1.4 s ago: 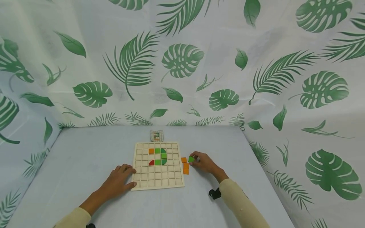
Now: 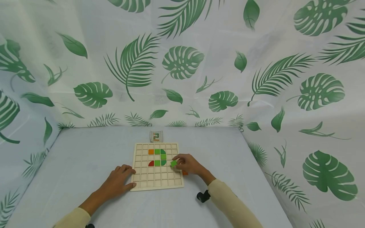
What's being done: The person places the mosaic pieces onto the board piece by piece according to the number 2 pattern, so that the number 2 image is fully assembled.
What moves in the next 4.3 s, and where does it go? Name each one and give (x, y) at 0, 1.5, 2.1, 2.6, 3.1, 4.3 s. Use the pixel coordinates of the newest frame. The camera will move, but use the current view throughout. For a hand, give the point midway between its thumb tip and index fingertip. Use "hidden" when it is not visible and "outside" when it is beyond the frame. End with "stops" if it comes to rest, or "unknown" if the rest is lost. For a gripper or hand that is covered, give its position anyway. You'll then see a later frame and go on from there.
light green square tile: (174, 163) (154, 169) stops
right hand: (179, 163) (160, 170) stops

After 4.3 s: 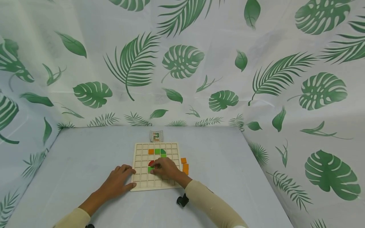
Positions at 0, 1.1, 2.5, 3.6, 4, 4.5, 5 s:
orange square tile: (184, 160) (184, 160) (184, 160) (185, 158) (180, 162) (170, 166) (160, 170)
right hand: (157, 169) (165, 165) (191, 160) (189, 158) (184, 162) (176, 166) (166, 170)

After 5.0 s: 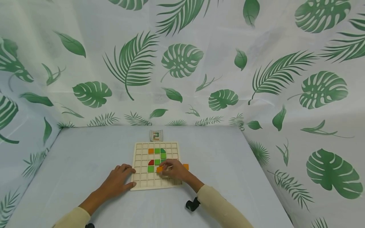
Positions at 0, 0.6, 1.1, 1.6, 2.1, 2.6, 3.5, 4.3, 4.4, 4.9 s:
orange square tile: (160, 170) (152, 175) stops
right hand: (166, 170) (158, 175) (157, 176) (157, 176) (157, 176) (157, 176) (185, 170) (190, 172) stops

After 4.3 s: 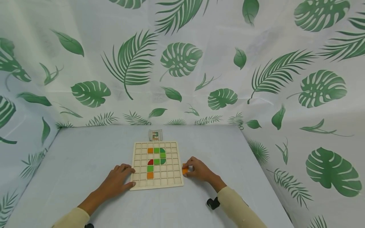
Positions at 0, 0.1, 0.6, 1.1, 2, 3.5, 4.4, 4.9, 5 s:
orange square tile: (185, 171) (185, 171) (185, 171) (185, 172) (184, 171) (176, 168) (162, 170) (158, 173) (158, 174)
right hand: (189, 171) (189, 172) (189, 170) (189, 171) (189, 171) (180, 170) (168, 171) (163, 174) (163, 174)

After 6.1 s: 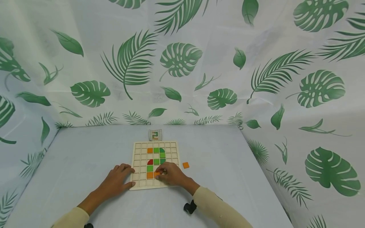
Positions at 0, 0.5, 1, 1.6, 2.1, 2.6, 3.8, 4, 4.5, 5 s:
orange square tile: (186, 165) (186, 165) (186, 165) (186, 165) (186, 165) (186, 166) (186, 166) (185, 166) (179, 165) (173, 167)
right hand: (162, 175) (162, 175) (163, 174) (181, 165) (191, 166) (191, 167) (191, 166) (190, 166) (183, 166) (178, 167)

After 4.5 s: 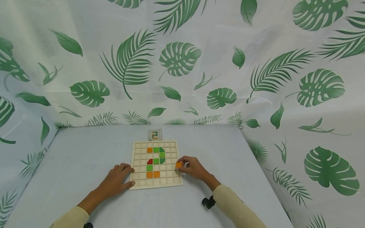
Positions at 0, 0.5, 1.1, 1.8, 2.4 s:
orange square tile: (179, 165) (172, 166) (168, 167) (165, 173) (163, 173)
right hand: (183, 166) (177, 167) (173, 169) (169, 174) (168, 174)

